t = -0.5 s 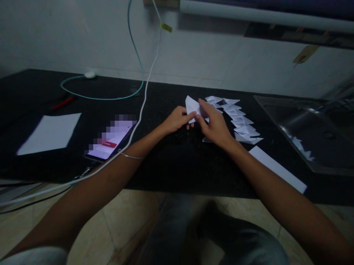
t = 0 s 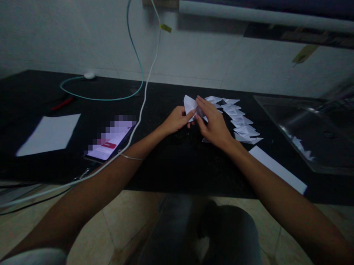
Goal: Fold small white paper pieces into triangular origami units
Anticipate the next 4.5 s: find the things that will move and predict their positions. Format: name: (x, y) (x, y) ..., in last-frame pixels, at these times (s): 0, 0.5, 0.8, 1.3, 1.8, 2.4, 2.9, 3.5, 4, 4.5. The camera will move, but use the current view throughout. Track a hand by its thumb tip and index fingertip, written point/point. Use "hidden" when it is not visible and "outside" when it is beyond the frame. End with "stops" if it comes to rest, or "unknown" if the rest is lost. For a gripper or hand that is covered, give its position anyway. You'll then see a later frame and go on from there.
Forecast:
white paper origami piece: (191, 106) (192, 106) (195, 110) (191, 105) (191, 106) (199, 106) (198, 107) (198, 106) (198, 103) (199, 101)
left hand: (200, 110)/(193, 122) (199, 108)/(193, 119) (200, 113)/(193, 123) (196, 106)/(194, 119) (198, 104)/(197, 117) (199, 108)/(196, 123) (201, 108)/(198, 110) (194, 94)/(195, 110) (194, 98)/(195, 103) (193, 97)/(193, 106)
right hand: (195, 117)/(191, 97) (197, 117)/(190, 106) (200, 113)/(197, 112) (198, 117)/(193, 101) (196, 120)/(191, 101) (199, 107)/(203, 104) (198, 111)/(202, 114) (207, 102)/(214, 113) (207, 101)/(208, 107) (209, 98)/(210, 104)

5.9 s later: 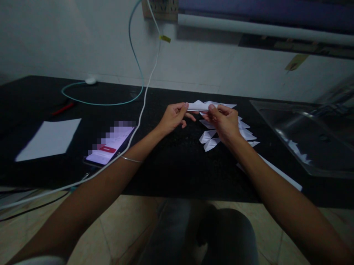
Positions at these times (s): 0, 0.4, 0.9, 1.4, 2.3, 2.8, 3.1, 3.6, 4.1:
white paper origami piece: (199, 107) (199, 104) (201, 103) (195, 106) (193, 107) (189, 113) (189, 113) (193, 112) (191, 104)
left hand: (192, 102)/(196, 107) (191, 103)/(192, 96) (194, 101)/(191, 95) (200, 110)/(196, 116) (191, 101)/(193, 109) (188, 110)/(186, 109) (190, 110)/(187, 109) (185, 104)/(187, 98) (197, 108)/(189, 117)
right hand: (209, 104)/(208, 110) (207, 106)/(209, 105) (211, 103)/(214, 101) (205, 107)/(212, 107) (205, 110)/(205, 112) (197, 119)/(197, 117) (195, 123)/(196, 119) (196, 122)/(200, 116) (203, 109)/(209, 110)

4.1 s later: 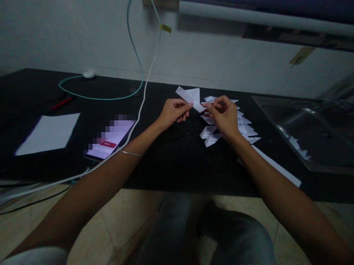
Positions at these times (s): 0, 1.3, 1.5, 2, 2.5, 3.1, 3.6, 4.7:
white paper origami piece: (192, 99) (195, 97) (195, 97) (194, 100) (190, 112) (192, 122) (193, 124) (196, 120)
left hand: (198, 102)/(190, 112) (202, 102)/(192, 117) (201, 102)/(192, 117) (196, 97)/(197, 102) (193, 109)/(194, 112) (196, 121)/(198, 122) (199, 113)/(198, 123) (198, 114)/(199, 117)
right hand: (204, 104)/(210, 105) (201, 106)/(202, 106) (199, 108)/(200, 109) (201, 109)/(200, 112) (202, 104)/(200, 108) (197, 110)/(198, 116) (198, 114)/(198, 116) (198, 110)/(197, 110)

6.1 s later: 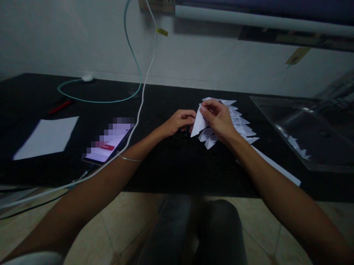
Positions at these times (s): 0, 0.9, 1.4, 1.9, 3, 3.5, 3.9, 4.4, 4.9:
white paper origami piece: (199, 122) (196, 110) (196, 109) (196, 107) (194, 116) (196, 116) (195, 120) (194, 113) (194, 107)
left hand: (198, 120)/(196, 124) (190, 113)/(189, 114) (190, 111)/(190, 114) (189, 95)/(203, 112) (202, 109)/(200, 122) (201, 112)/(191, 127) (199, 108)/(193, 125) (193, 104)/(191, 114) (197, 110)/(197, 105)
right hand: (198, 107)/(198, 108) (192, 118)/(198, 117) (198, 113)/(199, 112) (202, 111)/(199, 110) (196, 110)/(198, 115) (199, 106)/(200, 115) (195, 111)/(196, 116) (192, 116)/(200, 115) (199, 106)/(201, 98)

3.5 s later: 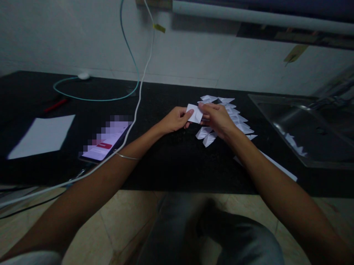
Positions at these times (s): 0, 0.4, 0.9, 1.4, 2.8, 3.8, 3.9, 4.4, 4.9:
white paper origami piece: (194, 114) (193, 118) (193, 111) (192, 105) (193, 108) (193, 108) (193, 109) (190, 111) (194, 110)
left hand: (199, 109)/(190, 125) (197, 106)/(191, 123) (191, 101)/(190, 112) (195, 108)/(195, 103) (194, 106)/(194, 99) (194, 104)/(191, 96) (194, 105)/(191, 102) (195, 106)/(193, 106) (197, 106)/(194, 97)
right hand: (197, 104)/(198, 113) (194, 109)/(194, 114) (190, 114)/(198, 113) (197, 104)/(199, 96) (198, 105)/(201, 105) (197, 105)/(198, 102) (196, 106)/(198, 104) (192, 112)/(191, 112) (194, 107)/(200, 99)

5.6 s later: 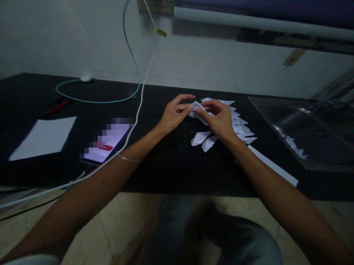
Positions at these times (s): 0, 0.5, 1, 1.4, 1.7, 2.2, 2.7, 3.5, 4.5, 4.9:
left hand: (197, 108)/(195, 99) (200, 113)/(198, 109) (197, 112)/(192, 119) (195, 108)/(189, 122) (194, 104)/(191, 115) (193, 111)/(193, 101) (194, 108)/(195, 104) (191, 106)/(194, 104) (199, 110)/(196, 116) (200, 111)/(195, 119)
right hand: (194, 109)/(199, 107) (196, 110)/(200, 111) (196, 111)/(199, 112) (199, 108)/(201, 108) (199, 107)/(200, 108) (200, 107)/(202, 101) (202, 107)/(202, 103) (200, 107)/(199, 103) (199, 111)/(197, 109) (199, 106)/(197, 110)

